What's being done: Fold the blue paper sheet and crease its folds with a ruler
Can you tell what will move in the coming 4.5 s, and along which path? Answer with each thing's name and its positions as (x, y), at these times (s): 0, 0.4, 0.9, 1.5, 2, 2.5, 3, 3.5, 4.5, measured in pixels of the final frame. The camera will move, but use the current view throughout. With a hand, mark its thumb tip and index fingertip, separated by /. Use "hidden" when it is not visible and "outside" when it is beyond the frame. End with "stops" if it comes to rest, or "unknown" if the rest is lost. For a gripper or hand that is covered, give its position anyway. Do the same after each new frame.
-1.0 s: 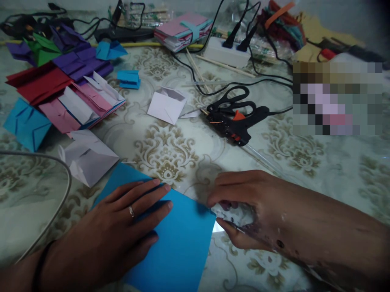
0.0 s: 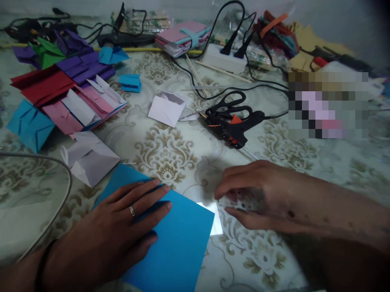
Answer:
blue paper sheet: (157, 235) (164, 246) (167, 244) (167, 244) (167, 246) (167, 246) (166, 245) (162, 246) (163, 248)
clear plastic ruler: (299, 213) (265, 216) (258, 231) (246, 227) (237, 226) (231, 223) (224, 220) (214, 212) (202, 203)
left hand: (148, 228)/(172, 209) (155, 257)/(174, 231) (163, 261)/(180, 224) (164, 260)/(179, 224) (166, 266)/(181, 224) (168, 267)/(181, 225) (166, 271)/(179, 224) (164, 273)/(178, 225) (159, 272)/(174, 237)
right hand: (225, 206)/(215, 205) (195, 205)/(187, 194) (190, 215)/(179, 208) (184, 206)/(170, 199) (177, 202)/(169, 194) (172, 199)/(164, 191) (168, 196)/(161, 187) (162, 191)/(156, 184) (148, 183)/(141, 176)

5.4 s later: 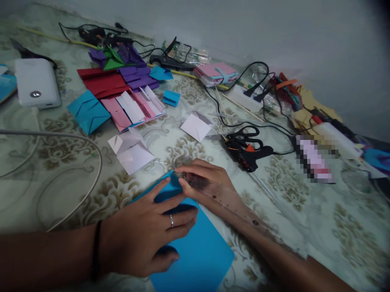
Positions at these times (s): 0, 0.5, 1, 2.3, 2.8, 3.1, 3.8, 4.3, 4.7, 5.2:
blue paper sheet: (183, 237) (183, 238) (183, 238) (183, 238) (185, 239) (185, 239) (187, 245) (187, 247) (186, 259) (170, 236)
clear plastic ruler: (236, 206) (243, 210) (253, 224) (272, 245) (292, 264) (302, 281) outside outside (245, 275) (155, 280)
left hand: (181, 258)/(194, 228) (182, 258)/(196, 224) (182, 253)/(193, 219) (177, 233)/(194, 212) (176, 232)/(198, 214) (176, 231)/(198, 214) (171, 226)/(198, 214) (173, 226)/(196, 210) (174, 226)/(196, 207) outside/(128, 272)
right hand: (179, 178)/(174, 172) (184, 181)/(178, 175) (189, 191)/(185, 184) (202, 207)/(197, 201) (214, 219)/(209, 214) (221, 227)/(214, 222) (251, 266)/(243, 259) (269, 274)/(263, 269) (242, 276)/(233, 257) outside/(172, 252)

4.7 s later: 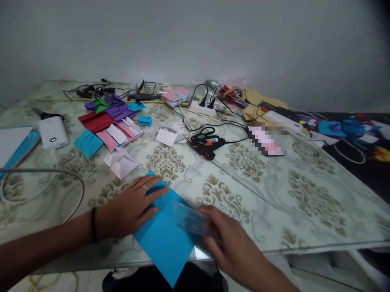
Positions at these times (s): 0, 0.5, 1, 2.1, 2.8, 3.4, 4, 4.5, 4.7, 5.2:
blue paper sheet: (165, 225) (160, 221) (159, 219) (182, 215) (185, 222) (188, 221) (189, 219) (189, 221) (186, 219) (181, 212)
clear plastic ruler: (204, 227) (152, 255) (150, 258) (248, 225) (256, 224) (264, 223) (267, 212) (242, 208) (250, 206) (267, 198)
left hand: (155, 206)/(169, 191) (110, 239)/(122, 226) outside (160, 236)/(178, 221) (158, 225)/(176, 212) (182, 220)/(187, 199) (175, 215)/(188, 197) (173, 217)/(188, 201) (162, 217)/(179, 208) (130, 227)/(148, 223)
right hand: (204, 230)/(195, 217) (169, 275)/(162, 232) (172, 262)/(170, 239) (207, 239)/(211, 246) (206, 239)/(209, 248) (214, 232)/(212, 235) (221, 229)/(210, 218) (212, 226)/(201, 211) (215, 220)/(205, 206) (240, 210)/(228, 214)

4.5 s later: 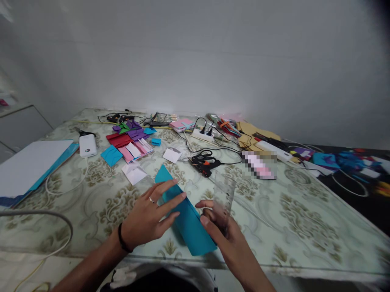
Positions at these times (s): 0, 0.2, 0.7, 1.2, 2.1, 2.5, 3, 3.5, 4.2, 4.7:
blue paper sheet: (185, 213) (183, 211) (180, 211) (175, 206) (166, 194) (169, 197) (173, 202) (167, 202) (166, 201) (163, 193)
clear plastic ruler: (223, 204) (229, 204) (247, 204) (248, 204) (202, 170) (214, 165) (215, 173) (216, 175) (217, 175) (212, 178)
left hand: (174, 209)/(185, 196) (166, 208)/(179, 201) (140, 218)/(154, 217) (138, 223)/(150, 220) (162, 216)/(177, 210) (166, 215)/(185, 210) (171, 226)/(187, 219) (172, 224)/(182, 217) (173, 222)/(181, 214) (168, 210)/(176, 202)
right hand: (201, 214)/(196, 209) (203, 211)/(199, 205) (227, 212)/(219, 219) (226, 213)/(227, 217) (190, 173)/(194, 175) (204, 164)/(196, 172) (193, 173)/(194, 182) (202, 174)/(200, 183) (205, 178)/(200, 187) (186, 187)/(185, 187)

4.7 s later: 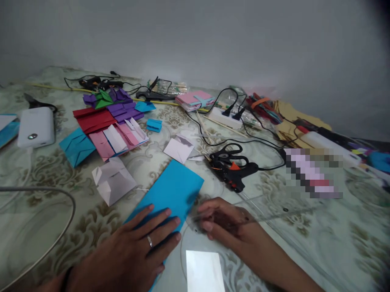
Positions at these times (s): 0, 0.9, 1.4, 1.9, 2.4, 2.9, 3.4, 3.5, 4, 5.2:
blue paper sheet: (157, 219) (160, 223) (166, 222) (163, 231) (165, 229) (165, 226) (164, 226) (164, 226) (165, 226) (168, 246)
clear plastic ruler: (256, 211) (252, 248) (241, 226) (225, 199) (234, 202) (235, 197) (246, 183) (247, 182) (274, 168) (248, 240)
larger white folded paper envelope: (113, 180) (113, 180) (113, 180) (113, 180) (113, 180) (113, 180) (113, 180) (113, 180) (113, 180) (99, 185)
left hand: (165, 259)/(180, 241) (165, 260)/(176, 246) (162, 259)/(184, 254) (157, 261)/(182, 252) (159, 260)/(185, 247) (161, 264)/(187, 248) (155, 255)/(184, 246) (155, 255)/(186, 246) (156, 253)/(186, 247) (156, 255)/(172, 218)
right hand: (201, 220)/(196, 214) (195, 239)/(198, 231) (187, 236)/(181, 227) (180, 233)/(184, 237) (186, 228)/(186, 228) (191, 222)/(191, 223) (200, 209)/(199, 207) (202, 206)/(201, 205) (214, 190)/(217, 194) (194, 227)/(190, 206)

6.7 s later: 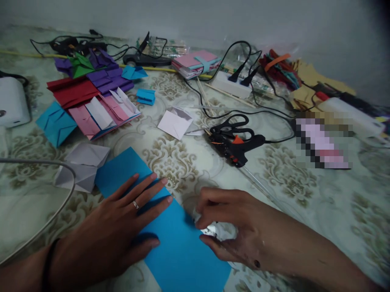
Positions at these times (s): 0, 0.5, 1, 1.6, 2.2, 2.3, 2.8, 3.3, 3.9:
blue paper sheet: (161, 224) (160, 223) (156, 206) (154, 205) (155, 206) (155, 206) (155, 205) (154, 206) (160, 221)
clear plastic ruler: (262, 253) (277, 260) (228, 173) (197, 175) (196, 197) (195, 198) (197, 174) (201, 169) (211, 161)
left hand: (151, 232)/(173, 203) (153, 235)/(174, 203) (128, 213)/(170, 199) (149, 222)/(169, 199) (148, 220)/(170, 199) (148, 221)/(169, 199) (149, 221)/(172, 200) (150, 223)/(172, 200) (149, 245)/(179, 223)
right hand: (199, 233)/(201, 238) (209, 251)/(209, 253) (191, 214)/(202, 216) (196, 215)/(208, 212) (205, 241)/(214, 232) (206, 245)/(214, 234) (196, 215)/(211, 211) (192, 204)/(203, 202) (186, 200)/(193, 200)

